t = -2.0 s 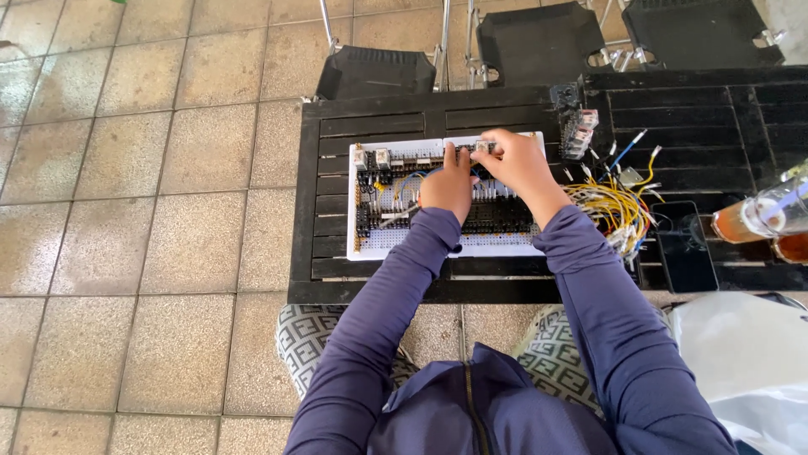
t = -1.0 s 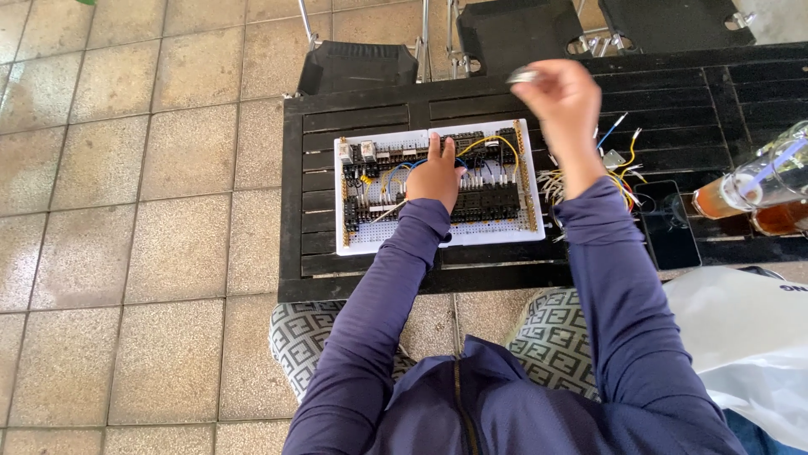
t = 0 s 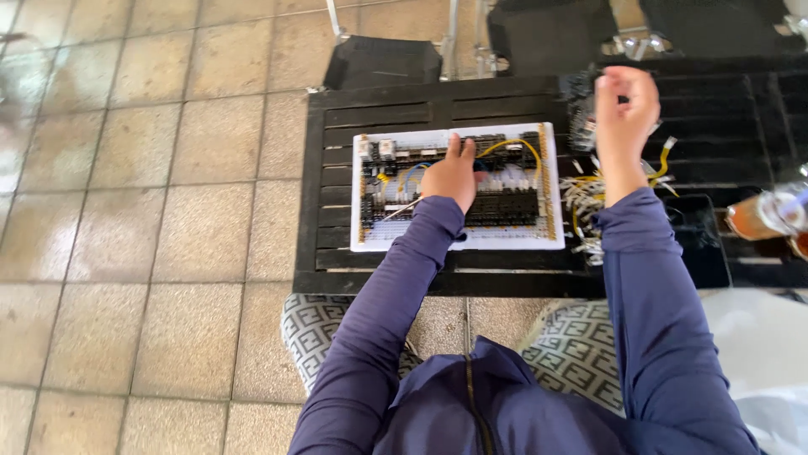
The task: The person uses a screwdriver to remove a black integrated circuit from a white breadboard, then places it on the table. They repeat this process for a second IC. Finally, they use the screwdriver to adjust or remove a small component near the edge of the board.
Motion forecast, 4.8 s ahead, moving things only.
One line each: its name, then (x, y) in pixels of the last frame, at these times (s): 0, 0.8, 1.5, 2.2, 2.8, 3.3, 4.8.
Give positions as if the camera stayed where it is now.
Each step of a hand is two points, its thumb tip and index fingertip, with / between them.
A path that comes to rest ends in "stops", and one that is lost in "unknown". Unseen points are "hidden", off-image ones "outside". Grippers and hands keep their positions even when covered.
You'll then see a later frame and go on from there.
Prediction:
clear plastic cube relay: (386, 149) (393, 149) (393, 151) (571, 99) (599, 120) (588, 116) (588, 116)
clear plastic cube relay: (365, 148) (365, 148) (365, 148) (365, 148) (365, 148) (365, 148) (482, 124)
screwdriver with blue and orange handle: (417, 202) (350, 226) (349, 227) (343, 231) (346, 229) (344, 231) (330, 227)
left hand: (480, 172)/(467, 139) (401, 193)/(390, 171) (399, 196)/(392, 178) (397, 196)/(389, 173) (396, 194)/(388, 172) (395, 196)/(387, 170) (370, 179)/(363, 173)
right hand: (607, 79)/(607, 72) (386, 158)/(386, 141) (388, 161)/(389, 144) (568, 109)/(586, 82) (595, 132)/(613, 114) (461, 143)/(469, 123) (481, 137)/(493, 113)

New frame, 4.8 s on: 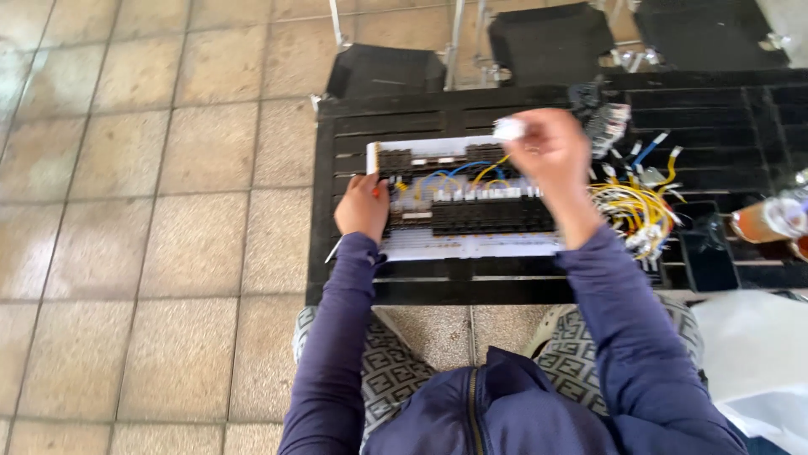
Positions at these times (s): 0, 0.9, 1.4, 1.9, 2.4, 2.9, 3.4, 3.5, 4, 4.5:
clear plastic cube relay: (509, 129) (620, 116) hidden hidden hidden hidden hidden hidden hidden hidden
screwdriver with blue and orange handle: (346, 234) (371, 197) (490, 180) (551, 179) (575, 178) hidden hidden hidden hidden hidden
left hand: (387, 185)/(378, 179) (383, 184)/(373, 181) (507, 177)/(502, 162) (586, 182)/(585, 159) (598, 177)/(632, 143) (602, 189)/(621, 173) (621, 182)/(626, 159) (629, 186)/(623, 157) (605, 181)/(623, 156) (602, 172)/(646, 131)
right hand: (507, 142)/(520, 118) (605, 120)/(629, 114) (548, 190)/(550, 186) (553, 189)/(550, 184) (559, 189)/(553, 187) (558, 191)/(553, 193) (556, 189)/(553, 191) (556, 190)/(553, 192) (555, 190)/(554, 190) (548, 190)/(548, 190)

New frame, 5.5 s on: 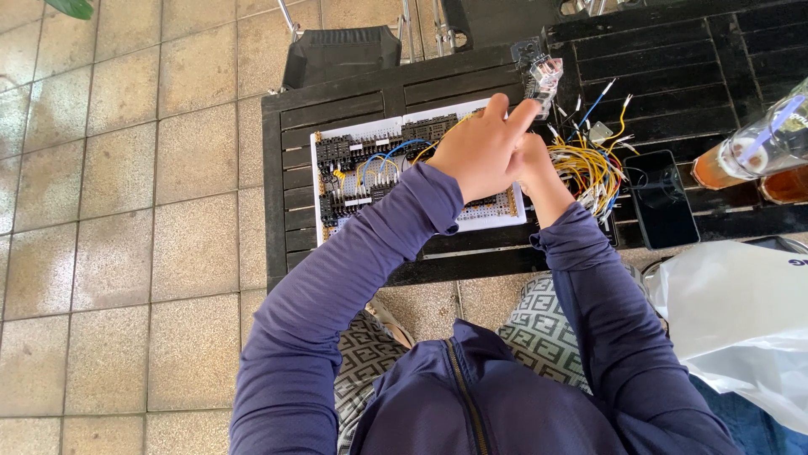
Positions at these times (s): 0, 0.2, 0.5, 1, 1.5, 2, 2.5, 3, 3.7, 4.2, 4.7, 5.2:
long yellow wire with white ferrules: (460, 117) (459, 118) (470, 113) (508, 124) stops
left hand: (514, 155)/(532, 114) (511, 143)/(537, 114) (517, 139)/(532, 116) (516, 145)/(538, 115) (511, 137)/(512, 127) (498, 137)/(490, 132) (495, 139)/(487, 136) (498, 143)/(497, 137) (506, 146)/(513, 113) (504, 136)/(526, 102) (503, 147)/(512, 125) (505, 146)/(502, 106)
right hand: (484, 162)/(487, 161) (483, 162)/(486, 160) (483, 161)/(488, 159) (482, 160)/(488, 157) (484, 160)/(492, 157) (481, 160)/(489, 156) (480, 160)/(485, 151) (486, 153)/(486, 151) (495, 148)/(499, 154) (495, 144)/(491, 131) (503, 148)/(503, 150) (488, 159)/(487, 162)

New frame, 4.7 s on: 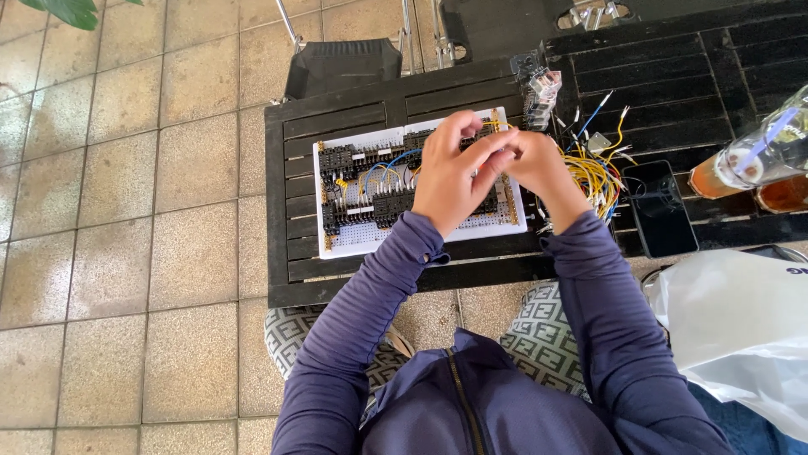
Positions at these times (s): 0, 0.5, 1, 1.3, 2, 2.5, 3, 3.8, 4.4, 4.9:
screwdriver with blue and orange handle: (484, 157) (486, 151) (493, 159) (495, 149) (492, 144) (489, 149) hidden hidden hidden (501, 143)
left hand: (502, 155)/(510, 134) (503, 154)/(500, 116) (504, 153)/(514, 123) (488, 153)/(511, 106) (491, 146)/(502, 107) (487, 151)/(503, 113) (503, 155)/(514, 139) (517, 146)/(503, 106) (503, 152)/(519, 92) (497, 157)/(509, 121)
right hand: (501, 158)/(501, 159) (487, 168)/(485, 171) (487, 166)/(486, 164) (487, 177)/(490, 167) (479, 175)/(483, 167) (477, 173)/(481, 167) (483, 167)/(503, 169) (469, 161)/(480, 161) (477, 157)/(482, 152) (476, 154)/(479, 146)

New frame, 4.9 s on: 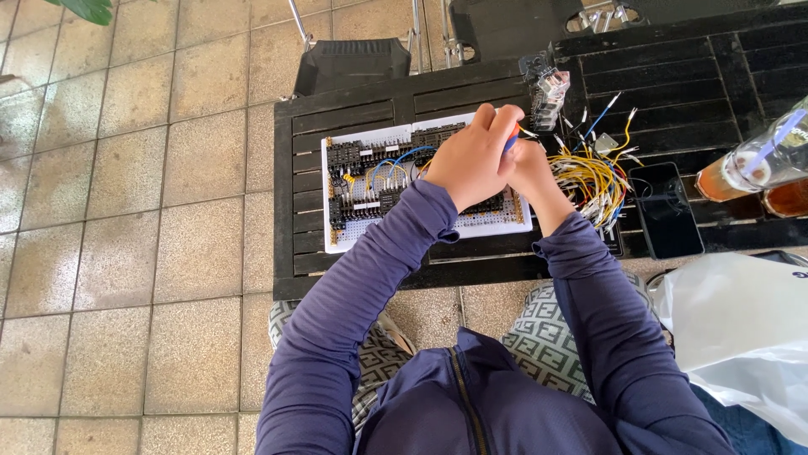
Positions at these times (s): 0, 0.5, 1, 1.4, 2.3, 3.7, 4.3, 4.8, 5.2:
screwdriver with blue and orange handle: (510, 142) (502, 164) (498, 159) (494, 156) (471, 153) hidden (482, 152) (481, 159) (483, 149)
left hand: (506, 155)/(518, 118) (523, 155)/(537, 117) (505, 153)/(519, 122) (499, 156)/(517, 114) (481, 158)/(487, 115) (496, 158)/(496, 126) (489, 155)/(504, 128) (494, 154)/(498, 132) (497, 151)/(500, 118)
right hand: (484, 152)/(487, 144) (483, 151)/(484, 139) (482, 166)/(498, 174) (487, 170)/(487, 177) (477, 169)/(479, 168) (479, 164)/(503, 177) (485, 158)/(489, 161) (485, 158)/(488, 157) (486, 165)/(475, 153)

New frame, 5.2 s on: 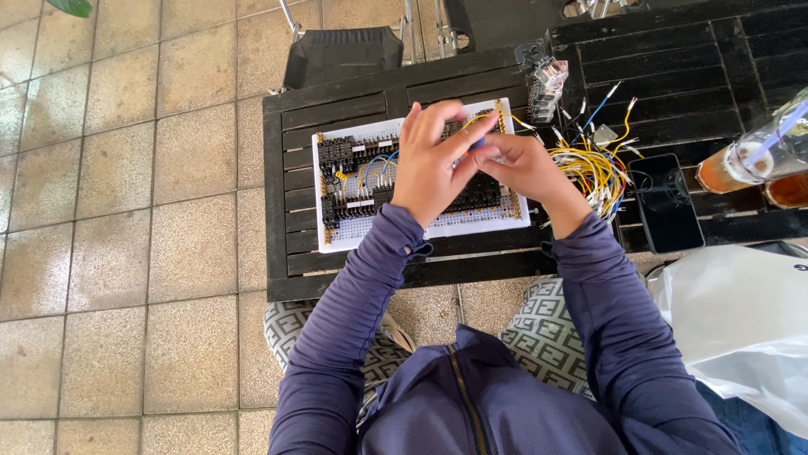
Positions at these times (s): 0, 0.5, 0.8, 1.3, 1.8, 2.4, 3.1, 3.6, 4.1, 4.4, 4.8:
screwdriver with blue and orange handle: (477, 145) (482, 140) (475, 149) (473, 146) (459, 145) hidden hidden hidden (449, 144) (467, 152) (456, 156)
left hand: (491, 149)/(494, 114) (487, 148)/(496, 109) (495, 158)/(488, 114) (480, 148)/(489, 113) (464, 147)/(470, 112) (481, 148)/(480, 136) (484, 145)/(468, 122) (473, 147)/(493, 94) (469, 144)/(466, 107) (475, 157)/(480, 98) (485, 233)/(493, 208)
right hand: (480, 161)/(469, 149) (466, 167)/(476, 143) (477, 168)/(477, 163) (463, 169)/(468, 158) (454, 174)/(459, 162) (475, 164)/(474, 169) (463, 152)/(470, 163) (459, 167)/(469, 175) (453, 165)/(456, 159) (467, 168)/(467, 169) (451, 176)/(458, 170)

